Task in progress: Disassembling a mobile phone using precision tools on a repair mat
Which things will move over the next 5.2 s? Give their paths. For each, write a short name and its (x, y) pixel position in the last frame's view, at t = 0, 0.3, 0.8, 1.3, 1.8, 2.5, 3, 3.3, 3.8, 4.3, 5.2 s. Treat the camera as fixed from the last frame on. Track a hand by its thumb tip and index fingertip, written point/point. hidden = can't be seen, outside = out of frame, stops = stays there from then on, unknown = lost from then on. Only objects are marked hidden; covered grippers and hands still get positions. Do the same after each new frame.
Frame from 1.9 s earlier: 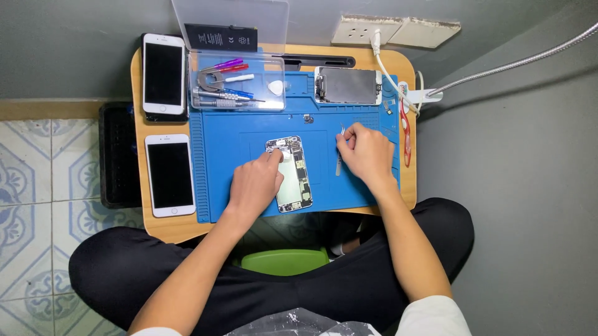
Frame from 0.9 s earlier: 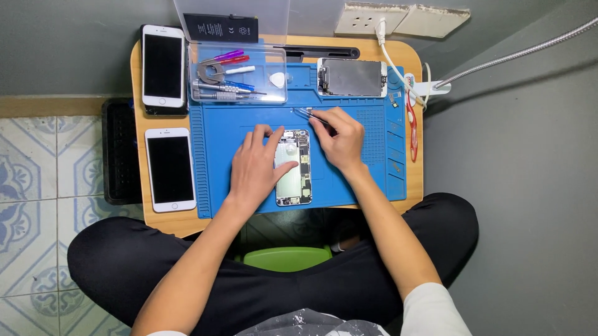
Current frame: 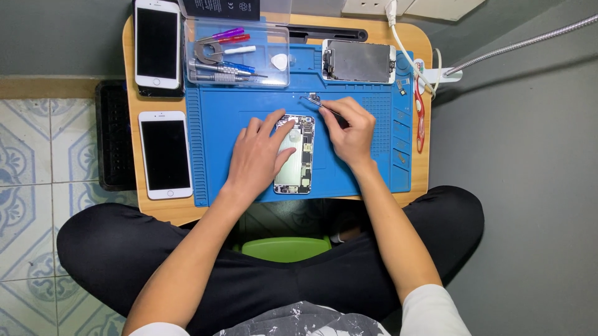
curved metal tweezers: (325, 108) (331, 123) (329, 126) stops
right hand: (322, 104)/(318, 101) (326, 119)/(322, 117) (324, 122)/(319, 122) stops

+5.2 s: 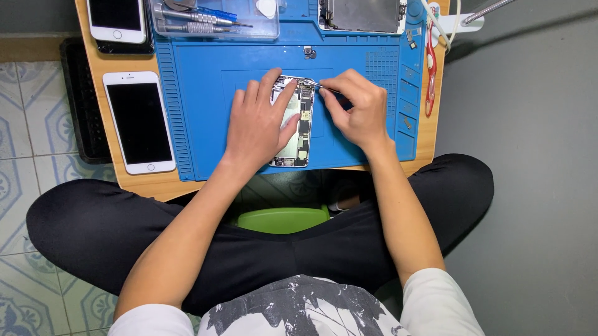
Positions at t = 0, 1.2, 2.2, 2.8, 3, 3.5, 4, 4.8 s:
curved metal tweezers: (327, 91) (327, 91) (326, 92) (328, 90) (332, 84) (342, 70) (345, 68) (310, 61)
opened phone body with exposed logic board: (292, 122) (292, 122) (293, 123) (293, 124) (292, 124) (290, 125) (283, 126) (276, 127)
left hand: (296, 112)/(293, 83) (297, 112)/(294, 83) (298, 113)/(294, 83) (299, 114)/(294, 84) (298, 114)/(291, 84) (295, 115)/(286, 85) (289, 116)/(279, 87) (283, 112)/(275, 86)
right hand: (323, 85)/(317, 84) (322, 86)/(317, 85) (321, 87)/(316, 85) (322, 86)/(320, 85) (326, 82)/(325, 80) (340, 73)/(330, 76) (328, 64)/(327, 61) (298, 52)/(298, 58)

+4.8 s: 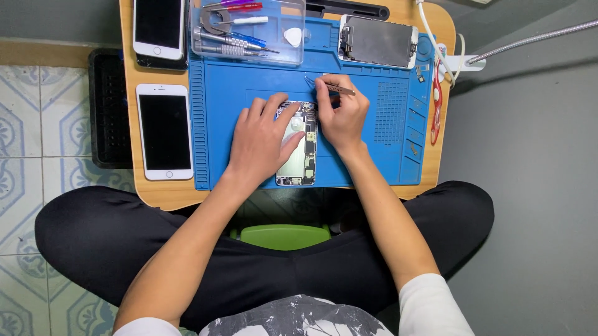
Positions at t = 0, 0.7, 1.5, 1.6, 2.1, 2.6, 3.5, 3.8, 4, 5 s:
curved metal tweezers: (331, 87) (334, 89) (342, 137) (343, 136) (366, 135) (351, 149) (351, 144) (343, 116) (337, 116) (334, 117)
left hand: (300, 131)/(295, 107) (293, 112)/(291, 99) (306, 117)/(309, 113) (305, 117)/(309, 115) (309, 113)/(312, 114) (309, 116)/(314, 113) (312, 116)/(316, 113) (296, 119)/(294, 109) stops
right hand: (321, 78)/(319, 84) (323, 80)/(321, 86) (322, 124)/(323, 127) (323, 126)/(323, 128) (343, 125)/(346, 125) (330, 133)/(330, 134) (327, 130)/(327, 133) (330, 108)/(328, 110) (324, 107)/(323, 110) (320, 109)/(318, 111)

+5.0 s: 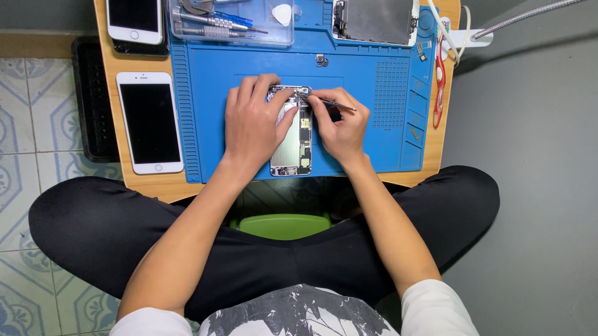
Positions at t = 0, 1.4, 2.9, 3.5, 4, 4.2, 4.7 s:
curved metal tweezers: (328, 102) (369, 71) hidden (361, 74) stops
blue-handled precision screwdriver: (228, 18) (228, 18) (288, 24) (331, 82) (316, 75) (313, 75) (311, 78)
left hand: (293, 107)/(289, 95) (292, 114)/(290, 94) (296, 122)/(291, 95) stops
right hand: (313, 94)/(310, 95) (365, 81)/(361, 67) (291, 32)/(291, 22) (330, 83)/(331, 68) (310, 79)/(324, 57) (307, 82)/(321, 62) (305, 84)/(318, 63)

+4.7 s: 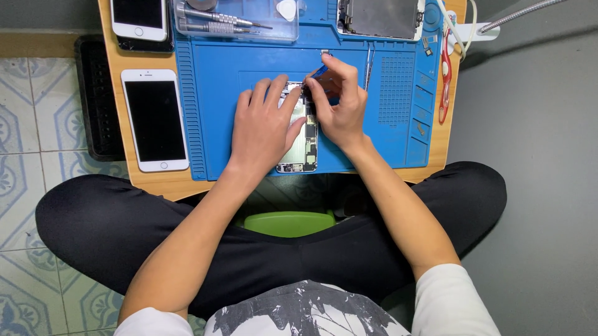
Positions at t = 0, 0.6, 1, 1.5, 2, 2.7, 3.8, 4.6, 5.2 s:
blue-handled precision screwdriver: (317, 74) (315, 75) (309, 76) (308, 79) (307, 77) (306, 79) (308, 81) (333, 71) (327, 88)
right hand: (310, 80)/(324, 59) (309, 80)/(322, 60) (312, 82)/(312, 69) (305, 79)/(307, 70) (306, 78)/(308, 69) (308, 77)/(305, 71) (305, 80)/(310, 78) (325, 71)/(332, 58) (319, 86)/(318, 84)

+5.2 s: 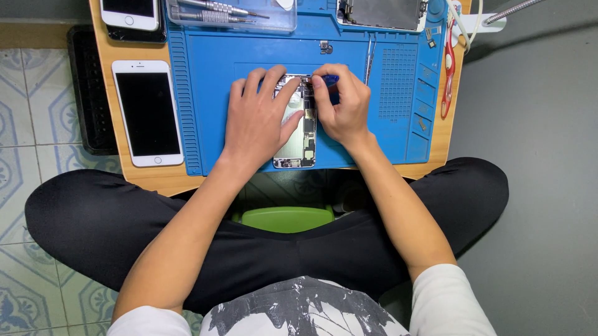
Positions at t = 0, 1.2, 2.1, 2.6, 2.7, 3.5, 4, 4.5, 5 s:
curved metal tweezers: (369, 64) (369, 64) (369, 64) (369, 64) (369, 64) (371, 71) (372, 64) (346, 58) (334, 51)
blue-handled precision screwdriver: (326, 80) (321, 83) (259, 9) (249, 6) (247, 5) (232, 0) stops
left hand: (301, 109)/(296, 79) (299, 110)/(296, 81) (298, 111)/(291, 88) (299, 109)/(289, 94) (299, 110)/(290, 93) (300, 110)/(296, 85) stops
right hand: (318, 78)/(317, 76) (313, 78)/(311, 80) (251, 6)/outside outside outside (370, 69)/(375, 51) (371, 65)/(361, 60) (330, 53)/(325, 56) (320, 42)/(319, 49)

